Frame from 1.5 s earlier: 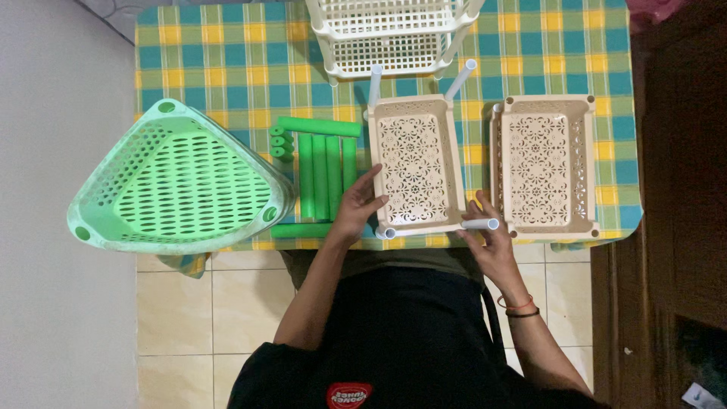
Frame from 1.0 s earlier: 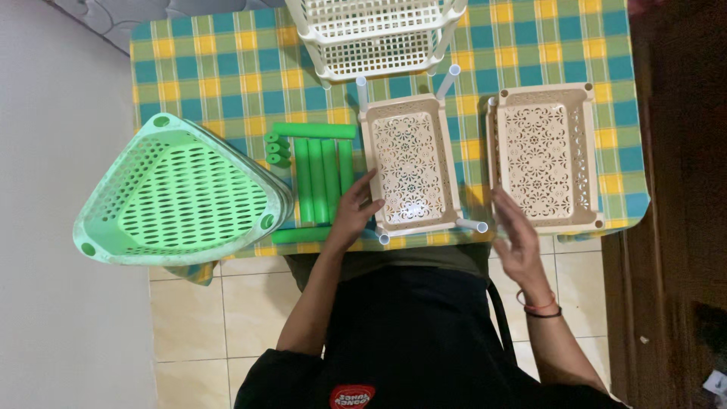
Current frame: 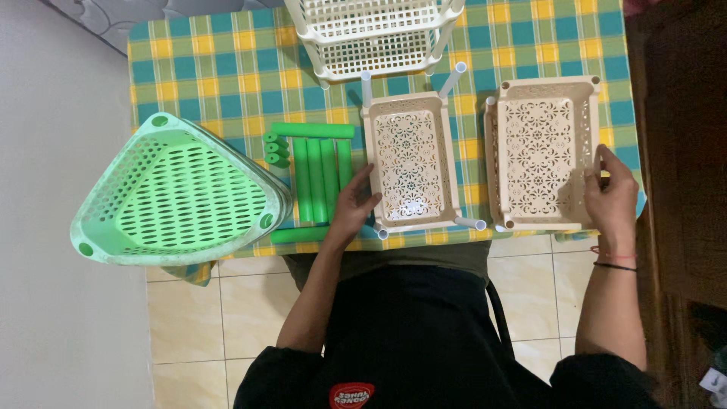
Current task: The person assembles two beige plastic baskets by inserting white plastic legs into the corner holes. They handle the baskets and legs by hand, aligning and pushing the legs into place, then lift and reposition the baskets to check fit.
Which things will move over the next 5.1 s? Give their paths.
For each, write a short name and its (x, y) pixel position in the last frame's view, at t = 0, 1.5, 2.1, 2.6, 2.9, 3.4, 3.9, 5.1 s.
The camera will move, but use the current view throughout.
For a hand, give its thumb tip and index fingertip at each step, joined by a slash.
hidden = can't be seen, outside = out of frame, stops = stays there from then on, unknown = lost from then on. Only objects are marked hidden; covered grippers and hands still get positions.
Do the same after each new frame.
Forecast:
beige perforated basket tray: (548, 156) (395, 107) (399, 120) (407, 105) (409, 105) (413, 101) (414, 108) (394, 123)
left hand: (380, 196)/(372, 165) (327, 170)/(307, 154) (343, 167)/(297, 145) (349, 154)/(289, 121) (338, 144)/(281, 114) (337, 138)/(267, 97) (368, 149)/(335, 111) (386, 160)/(388, 118)
right hand: (588, 169)/(602, 144) (472, 171)/(515, 91) (498, 137)/(525, 83) (485, 122)/(506, 88) (488, 121)/(519, 71) (491, 110)/(531, 56) (434, 161)/(499, 91) (441, 169)/(476, 117)

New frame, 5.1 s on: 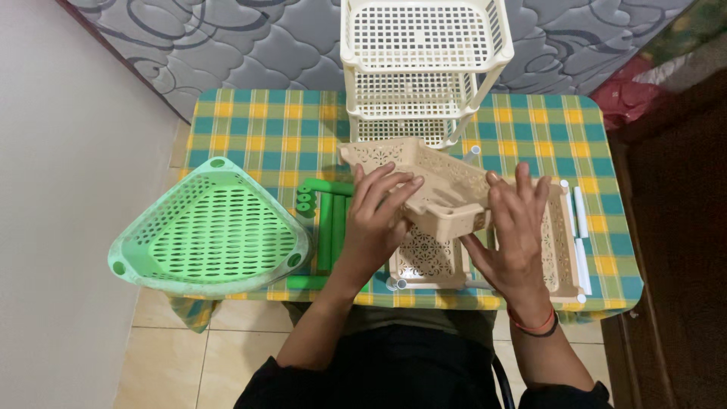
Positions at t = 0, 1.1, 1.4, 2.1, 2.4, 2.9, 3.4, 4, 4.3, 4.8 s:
beige perforated basket tray: (426, 184) (473, 198) (481, 197) (443, 191) (458, 176) (453, 160) (468, 197) (469, 186) (453, 189) (463, 207)
left hand: (409, 216)/(419, 181) (389, 202)/(361, 153) (388, 208)/(349, 155) (365, 195)/(352, 161) (368, 236)/(349, 153) (443, 230)/(431, 192) (469, 261)/(494, 257) (417, 229)/(405, 187) (419, 224)/(396, 172) (431, 224)/(421, 175)
right hand: (456, 231)/(492, 188) (529, 226)/(586, 183) (532, 219)/(586, 175) (516, 205)/(538, 176) (523, 197)/(540, 174) (516, 206)/(553, 177) (614, 249)/(548, 192) (548, 250)/(539, 210) (522, 266)/(521, 228) (510, 234)/(519, 198)

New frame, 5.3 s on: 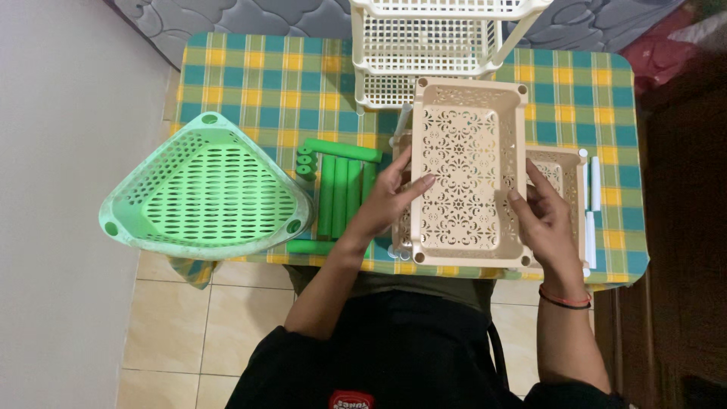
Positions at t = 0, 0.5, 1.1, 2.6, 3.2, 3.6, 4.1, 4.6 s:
beige perforated basket tray: (467, 174) (454, 173) (455, 177) (458, 178) (456, 179) (452, 174) (445, 175) (446, 172)
left hand: (434, 181)/(426, 140) (424, 178)/(418, 144) (421, 183)/(417, 150) (420, 185)/(413, 153) (415, 187)/(406, 152) (402, 271)/(390, 227) (396, 259)/(395, 245) (398, 260)/(396, 245)
right hand: (512, 192)/(525, 159) (498, 190)/(510, 158) (496, 197)/(512, 165) (498, 271)/(517, 242) (498, 268)/(505, 250) (455, 270)/(474, 249) (404, 258)/(398, 240) (409, 258)/(400, 240)

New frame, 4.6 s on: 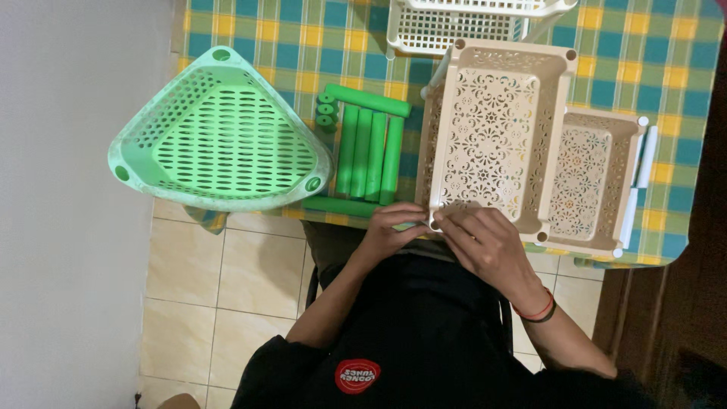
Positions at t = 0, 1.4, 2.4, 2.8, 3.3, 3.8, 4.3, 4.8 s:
beige perforated basket tray: (498, 141) (512, 146) (490, 142) (488, 138) (486, 135) (496, 141) (495, 149) (501, 152)
left hand: (428, 232)/(428, 216) (526, 259)/(546, 246) (434, 82)/(434, 35) (445, 69)/(446, 44) (438, 68)/(443, 45) (467, 52)/(472, 23) (562, 70)/(578, 51) (567, 77)/(585, 59)
right hand: (443, 234)/(437, 215) (539, 244)/(556, 232) (507, 99)/(504, 69) (464, 56)/(455, 29) (462, 59)/(449, 36) (585, 57)/(582, 24) (546, 85)/(554, 66) (550, 91)/(563, 71)

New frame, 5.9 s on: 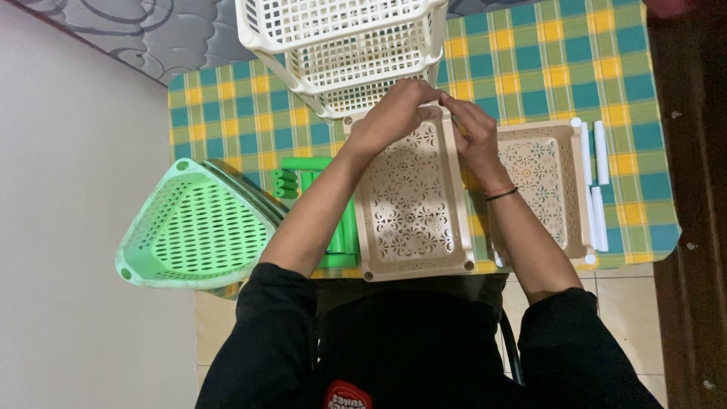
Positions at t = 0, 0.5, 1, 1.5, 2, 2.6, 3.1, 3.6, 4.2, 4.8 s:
beige perforated basket tray: (410, 192) (413, 192) (412, 186) (438, 201) (437, 209) (433, 174) (437, 170) (439, 163) (414, 157) (404, 156)
beige basket with white legs: hidden hidden hidden (385, 215) (386, 220) (393, 207) (401, 211) (386, 194) (414, 244) (414, 239)
left hand: (437, 115)/(446, 96) (415, 118)/(411, 82) (354, 140)/(346, 117) (373, 142)/(368, 119) (381, 148)/(376, 124) (363, 127)/(355, 102) (373, 136)/(358, 103) (434, 300)/(435, 221) (403, 236)/(384, 176) (393, 226)/(374, 171)
right hand: (445, 119)/(443, 92) (470, 137)/(479, 103) (406, 150)/(395, 130) (377, 137)/(364, 115) (390, 132)/(387, 127) (417, 216)/(411, 178) (433, 276)/(445, 243) (426, 262)/(449, 227) (386, 221)/(392, 196) (395, 225)/(404, 176)

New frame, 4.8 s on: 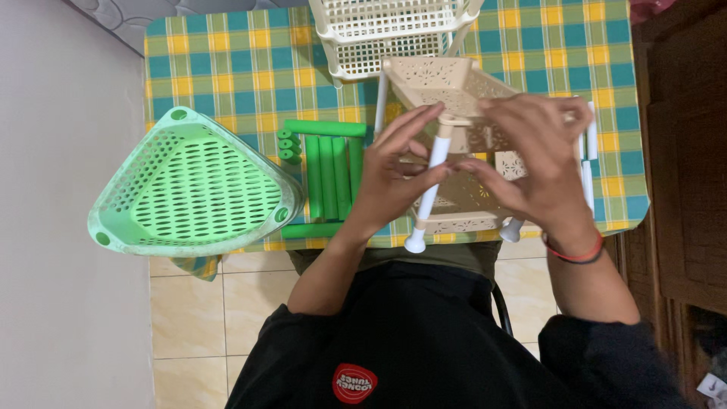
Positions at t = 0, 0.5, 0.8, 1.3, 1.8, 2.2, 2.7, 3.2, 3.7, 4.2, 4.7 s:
beige perforated basket tray: (466, 100) (435, 103) (427, 106) (392, 103) (391, 106) (393, 104) (414, 106) (410, 107) (453, 112) (475, 119) (473, 121)
beige basket with white legs: (458, 191) (427, 189) (420, 192) (395, 184) (397, 186) (397, 186) (406, 196) (412, 183) (437, 191) (456, 193) (460, 191)
left hand: (451, 170)/(442, 109) (396, 154)/(373, 101) (375, 147)/(353, 100) (438, 205)/(397, 110) (450, 188)/(432, 116) (446, 182)/(429, 114) (429, 176)/(414, 123) (401, 147)/(390, 111) (350, 127)/(336, 89) (359, 129)/(349, 92) (474, 213)/(467, 156)
right hand: (456, 168)/(480, 113) (502, 151)/(519, 105) (492, 147)/(504, 100) (435, 155)/(444, 103) (435, 153)/(439, 116) (435, 153)/(442, 116) (456, 181)/(472, 104) (491, 139)/(518, 91) (548, 157)/(568, 106) (540, 182)/(563, 128) (474, 207)/(494, 157)

